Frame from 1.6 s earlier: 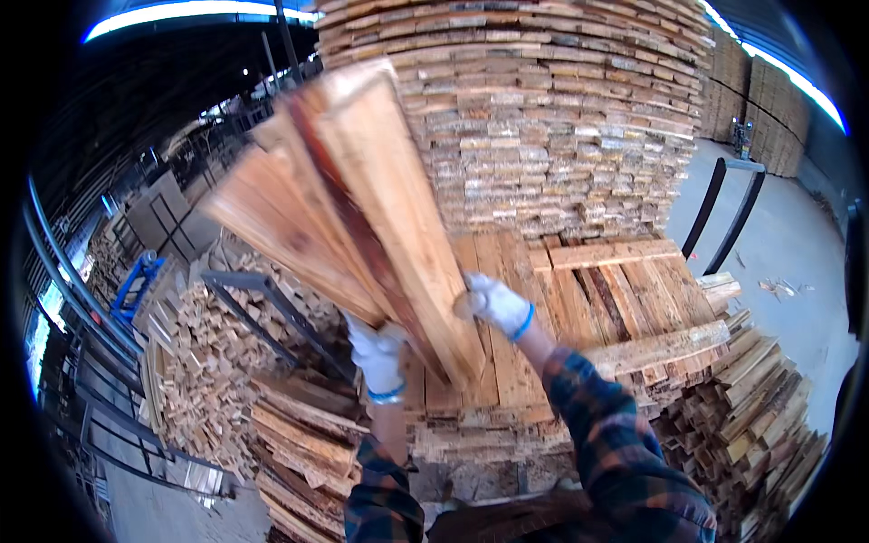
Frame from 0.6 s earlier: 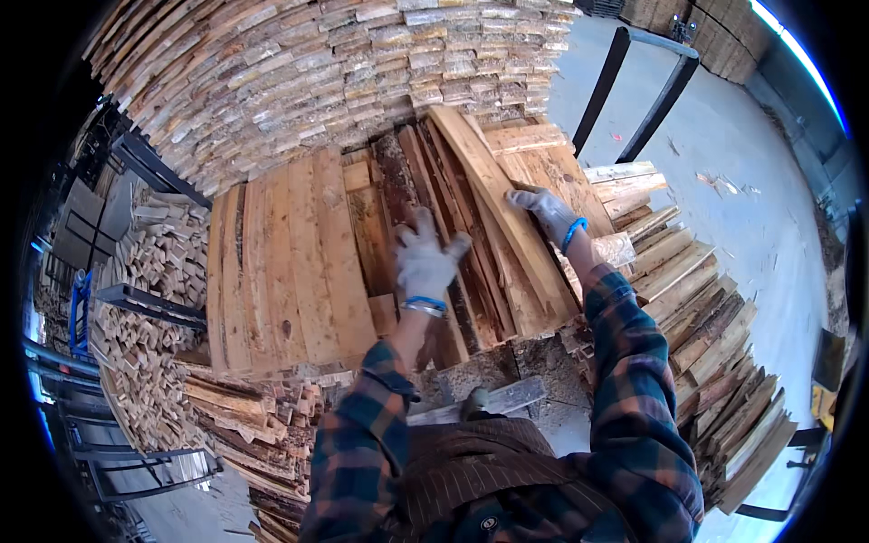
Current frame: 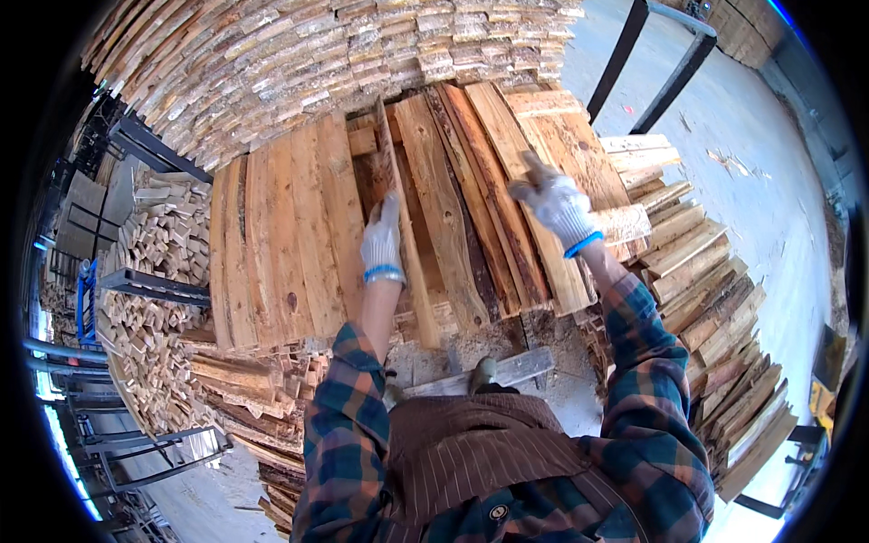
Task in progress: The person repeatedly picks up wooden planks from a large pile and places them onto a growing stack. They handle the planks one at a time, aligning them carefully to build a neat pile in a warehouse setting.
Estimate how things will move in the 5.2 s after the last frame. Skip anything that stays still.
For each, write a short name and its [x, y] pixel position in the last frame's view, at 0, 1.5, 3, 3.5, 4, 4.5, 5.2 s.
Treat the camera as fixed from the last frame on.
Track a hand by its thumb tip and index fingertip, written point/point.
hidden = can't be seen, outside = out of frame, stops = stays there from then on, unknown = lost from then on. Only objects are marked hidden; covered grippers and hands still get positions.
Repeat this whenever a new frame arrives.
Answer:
plank with dark red bark: [445, 210] [369, 197] [379, 223] [378, 223] [379, 211] [369, 212] [369, 212]
smooth tan plank: [405, 231] [335, 221] stops
orange-tan plank: [475, 204] [475, 204] [475, 204] [475, 204] [475, 204] [459, 203] [436, 203]
narrow knotty plank: [500, 197] [500, 197] [500, 197] [500, 197] [500, 197] [500, 197] [482, 173]
pale plank with a knot: [532, 197] [521, 200] [521, 200] [521, 200] [521, 200] [526, 191] [592, 171]
left hand: [395, 198]/[377, 210] [347, 200]/[349, 190] [348, 220]/[392, 213] [367, 243]/[346, 221] [389, 247]/[363, 217] [453, 215]/[409, 193] [416, 223]/[394, 198]
right hand: [511, 194]/[524, 164] [443, 281]/[436, 267] [420, 348]/[440, 290] [403, 278]/[410, 245] [397, 307]/[398, 259] [517, 196]/[542, 157] [463, 218]/[481, 163]

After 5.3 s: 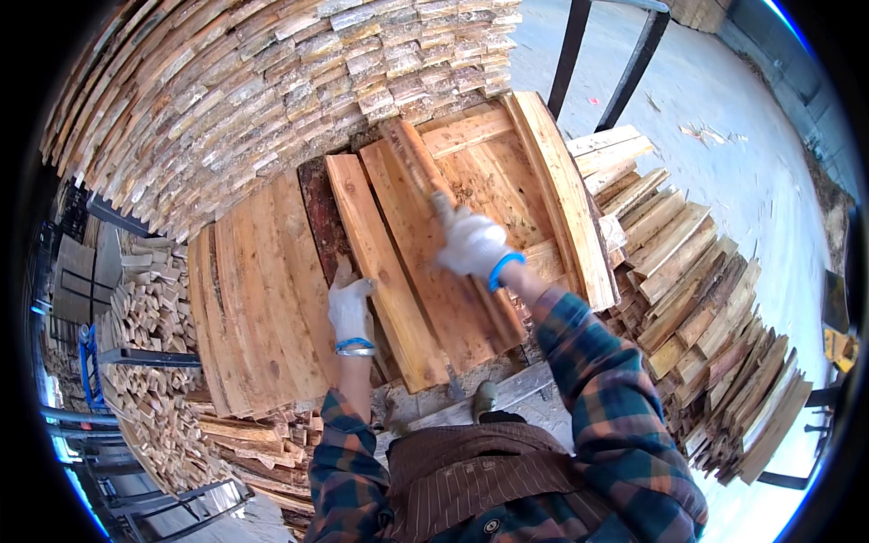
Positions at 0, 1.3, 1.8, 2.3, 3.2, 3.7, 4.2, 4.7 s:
orange-tan plank: [384, 271] [363, 255] stops
narrow knotty plank: [455, 224] [445, 209] [376, 235] [258, 236] [250, 213] stops
pale plank with a knot: [568, 197] [568, 197] [568, 197] [568, 197] [559, 199] [472, 186] [273, 358] [281, 354]
tan plank with dark edge: hidden hidden hidden hidden [559, 213] [453, 200] [246, 371] [296, 287]
left hand: [378, 278]/[355, 254] [354, 290]/[325, 269] [250, 381]/[227, 383] [220, 347]/[209, 354] [233, 335]/[218, 335] [260, 327]/[242, 320] [271, 428]/[262, 420] [278, 345]/[253, 334]
right hand: [446, 253]/[455, 199] [437, 238]/[454, 183] [415, 283]/[391, 221] [276, 236]/[256, 220] [551, 215]/[580, 180] [490, 250]/[483, 186] [292, 371]/[254, 346] [296, 293]/[308, 238]

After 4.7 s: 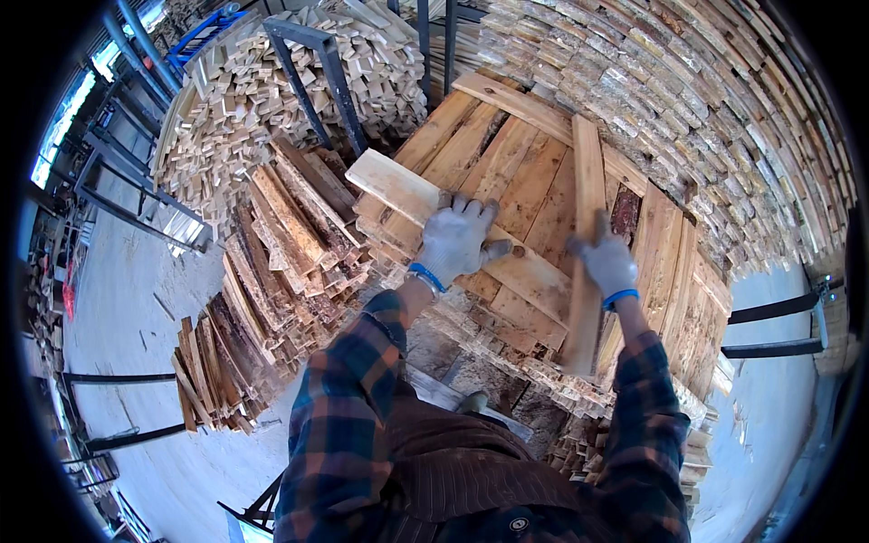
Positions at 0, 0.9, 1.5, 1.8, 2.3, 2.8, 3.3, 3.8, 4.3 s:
pale plank with a knot: [468, 238] [481, 249] [488, 243] [467, 233] [484, 243] stops
left hand: [505, 241]/[491, 205] [497, 214]/[479, 210] [518, 238]/[506, 235] [511, 228]/[502, 218] [289, 309]/[286, 314] [290, 280]/[293, 286] [285, 289]/[293, 291] [290, 278]/[292, 284] [268, 265]/[280, 268]
right hand: [573, 236]/[608, 214] [584, 344]/[604, 287] [588, 350]/[602, 292] [587, 368]/[588, 331] [346, 277]/[363, 270] [371, 249]/[372, 254] [350, 273]/[353, 285] [347, 263]/[345, 265] [346, 273]/[345, 284]

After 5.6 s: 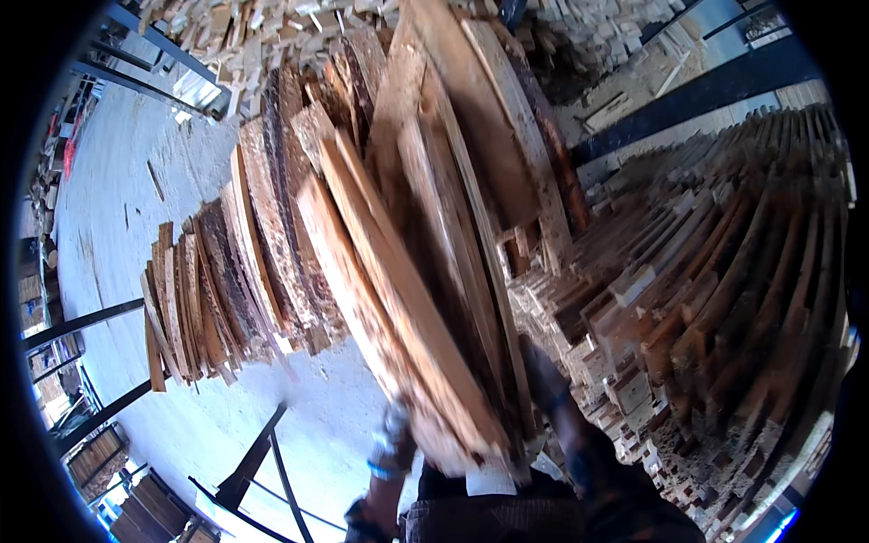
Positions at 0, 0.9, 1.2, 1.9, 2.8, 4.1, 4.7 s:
bundle of rough planks: [421, 292] [622, 513] hidden [796, 466] hidden [737, 511] [737, 507]
long bark-edged plank: hidden hidden hidden [803, 463] hidden [732, 523] [731, 518]
left hand: [392, 391]/[392, 371] outside/[401, 480] unknown
right hand: [508, 327]/[498, 329] outside/[650, 497] unknown

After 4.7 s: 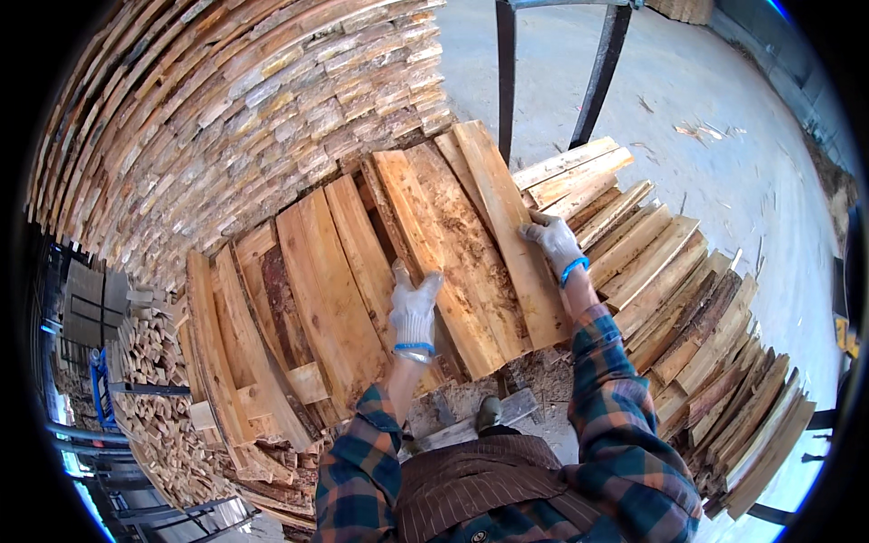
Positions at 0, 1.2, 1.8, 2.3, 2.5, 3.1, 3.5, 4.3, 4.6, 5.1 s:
tan plank with dark edge: [255, 346] [255, 346] [255, 346] [259, 340] [254, 340] [251, 327] [251, 325] [243, 338] stops
bundle of rough planks: [459, 255] [426, 255] stops
long bark-edged plank: [513, 231] [515, 211] [517, 206] [447, 230] [457, 269] [444, 380] [456, 370] [474, 341] [471, 345] [464, 296]
left hand: [437, 270]/[402, 263] [381, 285]/[359, 264] [400, 281]/[375, 262] [296, 321]/[260, 302] [284, 325]/[254, 304] [263, 309]/[236, 295] [263, 309]/[240, 302] [393, 404]/[408, 403] [386, 379]/[402, 375] [431, 374]/[452, 379]
right hand: [525, 227]/[527, 212] [514, 237]/[525, 195] [528, 202]/[531, 190] [420, 249]/[429, 208] [457, 261]/[459, 255] [482, 347]/[521, 346] [474, 350]/[524, 350] [475, 407]/[497, 335] [462, 401]/[491, 331] [495, 336]/[464, 273]

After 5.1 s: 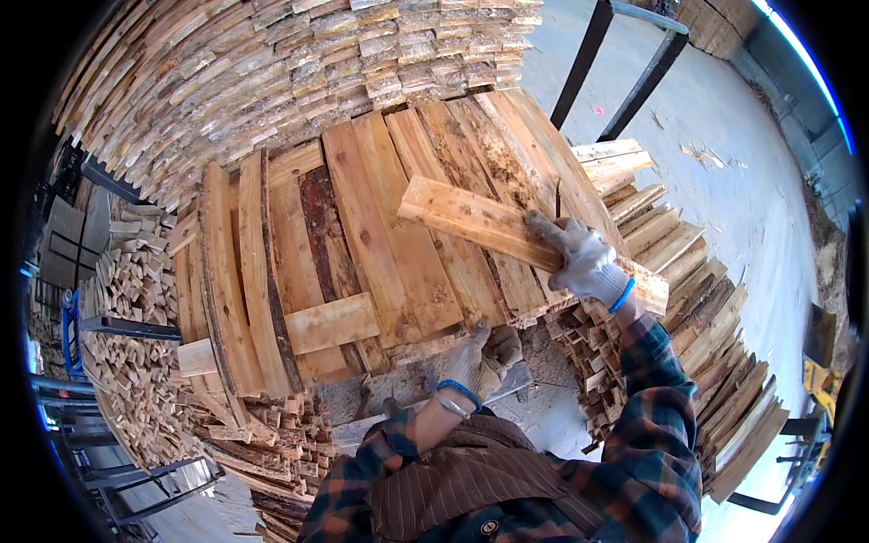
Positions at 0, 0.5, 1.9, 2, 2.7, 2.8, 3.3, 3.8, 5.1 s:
tan plank with dark edge: [261, 271] [261, 271] [281, 272] [304, 253] [507, 253] [507, 263] [506, 263] [521, 287] [492, 274]
long bark-edged plank: [532, 240] [466, 137] [419, 115] stops
thick brown plank: [224, 281] [224, 281] [212, 305] [210, 322] [227, 282] [226, 278] [219, 280] [223, 278] [213, 301]
left hand: [483, 320]/[501, 327] [381, 297]/[357, 286] [241, 393]/[233, 377] [232, 394]/[231, 377] [225, 390]/[231, 383] [223, 388]/[229, 381] [218, 387]/[227, 381] [221, 385]/[233, 381] [231, 400]/[231, 391]
right hand: [557, 282]/[535, 218] [491, 161]/[448, 123] [274, 257]/[278, 234] [315, 242]/[310, 208] [534, 278]/[497, 238] [537, 282]/[504, 247] [520, 268]/[484, 247] [532, 287]/[498, 260] [520, 280]/[494, 245]

